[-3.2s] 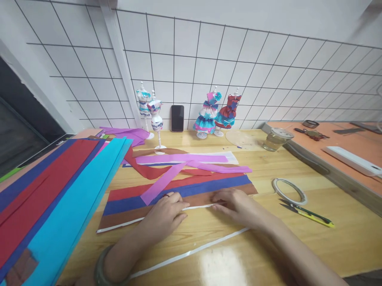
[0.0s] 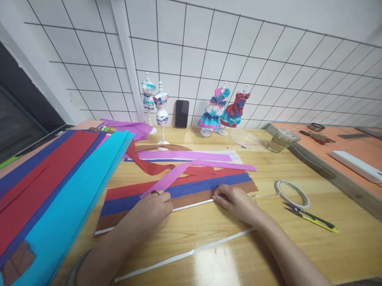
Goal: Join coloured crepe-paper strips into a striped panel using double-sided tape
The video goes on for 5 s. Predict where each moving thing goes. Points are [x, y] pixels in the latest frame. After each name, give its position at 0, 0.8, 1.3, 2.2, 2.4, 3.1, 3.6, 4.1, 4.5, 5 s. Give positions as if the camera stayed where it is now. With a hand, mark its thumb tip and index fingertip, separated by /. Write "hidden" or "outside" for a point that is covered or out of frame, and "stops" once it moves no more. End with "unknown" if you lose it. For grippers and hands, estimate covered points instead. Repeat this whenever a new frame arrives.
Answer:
loose white tape strip: [190, 253] [190, 253] [190, 253] [190, 253] [190, 253] [190, 253] [190, 253] [212, 241] stops
long white double-sided tape strip: [188, 207] [187, 207] [187, 207] [187, 207] [186, 207] [180, 211] [181, 211] [182, 212] [180, 210] [180, 209]
left hand: [171, 210]/[166, 219] [168, 212]/[169, 216] [167, 211]/[167, 218] [151, 212]/[157, 218] [148, 214]/[156, 218] [208, 216]/[218, 206] [203, 216]/[212, 206] [202, 216]/[211, 206] stops
right hand: [217, 197]/[216, 201] [216, 197]/[215, 201] [217, 196]/[217, 200] [228, 195]/[230, 200] [230, 196]/[230, 201] [230, 197]/[229, 200] [235, 191]/[232, 198] [263, 189]/[254, 191] [261, 196]/[248, 192] [265, 202]/[253, 200]

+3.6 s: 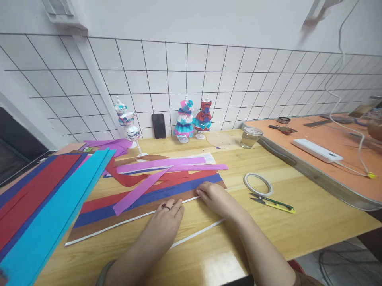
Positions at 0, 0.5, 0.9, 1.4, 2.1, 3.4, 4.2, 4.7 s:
loose white tape strip: [180, 241] [182, 241] [182, 239] [183, 239] [183, 240] [185, 240] [190, 239] [232, 222]
long white double-sided tape strip: [145, 215] [143, 215] [143, 214] [143, 214] [143, 214] [142, 217] [156, 222] [156, 222]
pink crepe-paper strip: [162, 172] [162, 172] [162, 172] [162, 172] [162, 172] [162, 172] [162, 172] [170, 180]
left hand: [173, 217]/[184, 207] [171, 218]/[183, 207] [171, 217]/[183, 208] [171, 220]/[183, 209] [169, 220]/[183, 210] [172, 218]/[184, 208] [216, 196]/[218, 203] [226, 205]/[225, 210]
right hand: [199, 190]/[199, 197] [224, 184]/[219, 187] [224, 191]/[214, 189] [227, 196]/[219, 196] [227, 192]/[221, 194] [223, 198]/[225, 206] [234, 207]/[234, 218] [235, 213]/[231, 218]

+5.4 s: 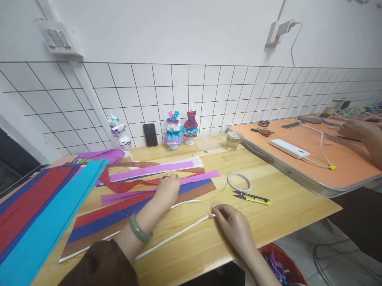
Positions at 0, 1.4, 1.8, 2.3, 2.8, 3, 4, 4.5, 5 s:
loose white tape strip: [172, 237] [191, 226] [192, 226] [192, 224] [196, 223] [196, 222] [197, 222] [197, 223] [192, 225]
pink crepe-paper strip: [156, 191] [157, 180] stops
left hand: [176, 188]/[180, 185] [208, 194]/[208, 202] [209, 195]/[206, 204] [209, 197]/[208, 204] [210, 198]/[211, 203] [210, 198]/[210, 203] [216, 195]/[218, 205] [219, 200]/[219, 205] [216, 194]/[214, 197]
right hand: [217, 210]/[214, 213] [217, 209]/[212, 213] [220, 207]/[213, 211] [230, 197]/[225, 197] [223, 185]/[223, 178] [226, 182]/[228, 176] unknown

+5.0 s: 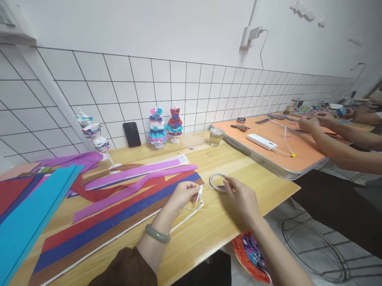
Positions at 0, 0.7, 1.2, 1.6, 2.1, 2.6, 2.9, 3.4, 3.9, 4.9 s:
yellow and black thread snips: [232, 189] [252, 200] [232, 193] [222, 181] [222, 182] [225, 184] [224, 183] [215, 179] [221, 192] [202, 222]
left hand: [203, 189]/[201, 192] [202, 199]/[201, 188] [205, 199]/[203, 190] [206, 202]/[205, 192] [204, 193]/[197, 184] [195, 185]/[193, 180] [206, 192]/[207, 195] [203, 193]/[203, 197] [201, 191]/[201, 192] [201, 195]/[201, 193]
right hand: [226, 184]/[224, 181] [262, 210]/[256, 210] [218, 194]/[223, 200] [209, 184]/[213, 189] [210, 182]/[213, 187] [213, 183]/[214, 187] [212, 184]/[213, 187] [207, 183]/[216, 191] [218, 185]/[215, 195] [201, 206]/[195, 215]

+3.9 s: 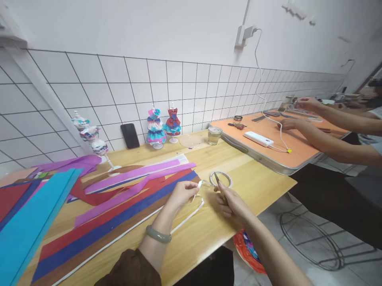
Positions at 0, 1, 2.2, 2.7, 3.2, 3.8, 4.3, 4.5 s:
yellow and black thread snips: [221, 191] [205, 220] [202, 221] [200, 220] [201, 218] [201, 216] stops
right hand: [218, 183]/[216, 193] [202, 205]/[196, 214] [199, 203]/[195, 212] [199, 202]/[194, 211] [199, 202]/[194, 210] [202, 199]/[195, 209] stops

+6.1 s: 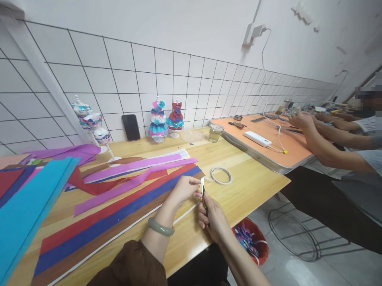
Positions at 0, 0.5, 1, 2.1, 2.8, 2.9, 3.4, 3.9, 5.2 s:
yellow and black thread snips: [205, 205] [205, 206] [205, 205] [206, 206] [206, 209] [206, 210] [207, 212] [206, 214] [207, 210]
loose white tape strip: [181, 217] [181, 217] [181, 216] [183, 216] [183, 215] [184, 216] [184, 215] [185, 214] [188, 213]
left hand: [203, 187]/[204, 185] [200, 187]/[204, 185] [202, 187]/[207, 187] [202, 190]/[204, 196] [204, 192]/[208, 198] [205, 193]/[208, 200] [207, 194]/[209, 196] [212, 192]/[213, 200] [209, 188]/[209, 191]
right hand: [205, 191]/[201, 202] [205, 191]/[200, 201] [207, 191]/[199, 200] [207, 191]/[200, 201] [212, 194]/[202, 202] [211, 196]/[202, 203] [212, 198]/[205, 205] [212, 201]/[203, 207] [212, 197]/[203, 203]

